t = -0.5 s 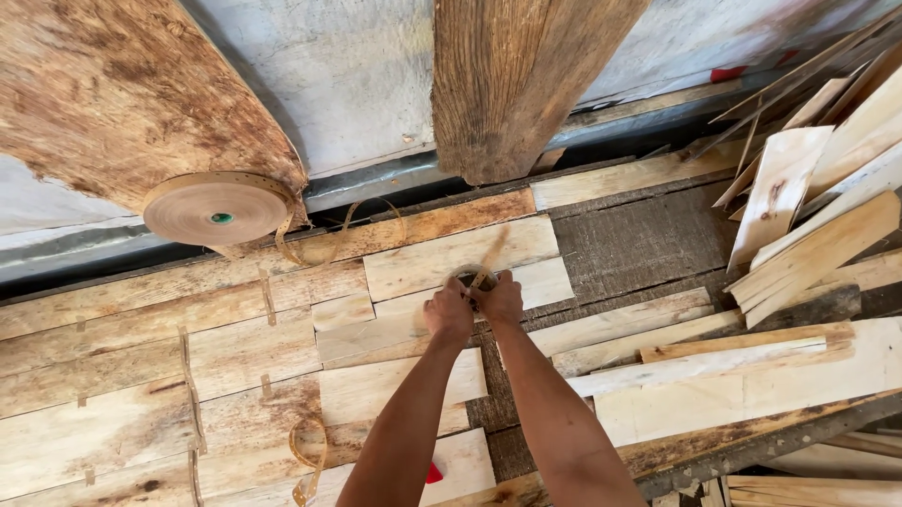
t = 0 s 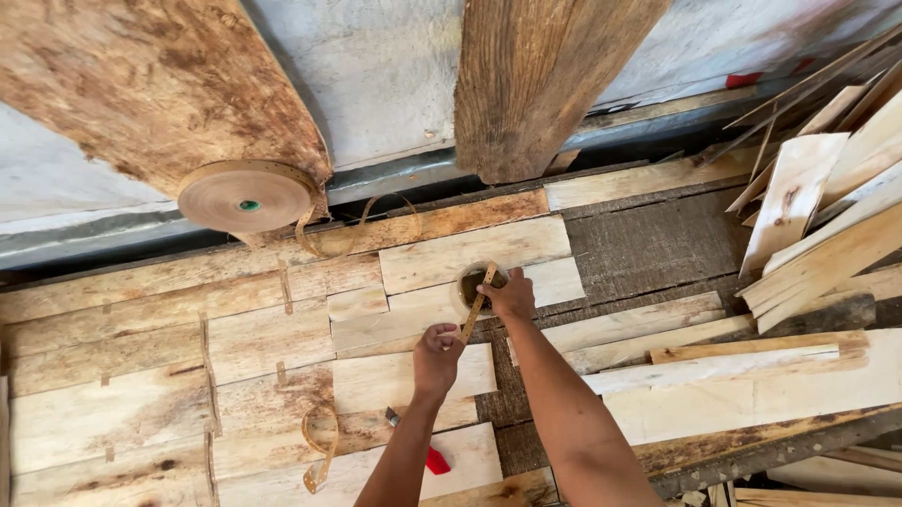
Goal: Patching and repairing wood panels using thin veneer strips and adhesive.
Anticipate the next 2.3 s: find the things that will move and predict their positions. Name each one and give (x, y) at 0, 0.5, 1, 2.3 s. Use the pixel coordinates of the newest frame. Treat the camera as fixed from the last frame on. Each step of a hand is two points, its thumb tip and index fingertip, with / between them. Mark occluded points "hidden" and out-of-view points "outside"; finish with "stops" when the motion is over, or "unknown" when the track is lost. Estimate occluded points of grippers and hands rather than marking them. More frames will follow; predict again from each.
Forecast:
short strip of brown paper tape: (478, 303) (464, 330) (465, 335) (445, 329)
left hand: (461, 340)/(454, 330) (445, 375)/(442, 365) (444, 388)/(441, 377) (436, 390)/(438, 387)
right hand: (477, 288)/(509, 277) (478, 286)/(504, 280) (484, 276)/(508, 274) (458, 265)/(464, 265)

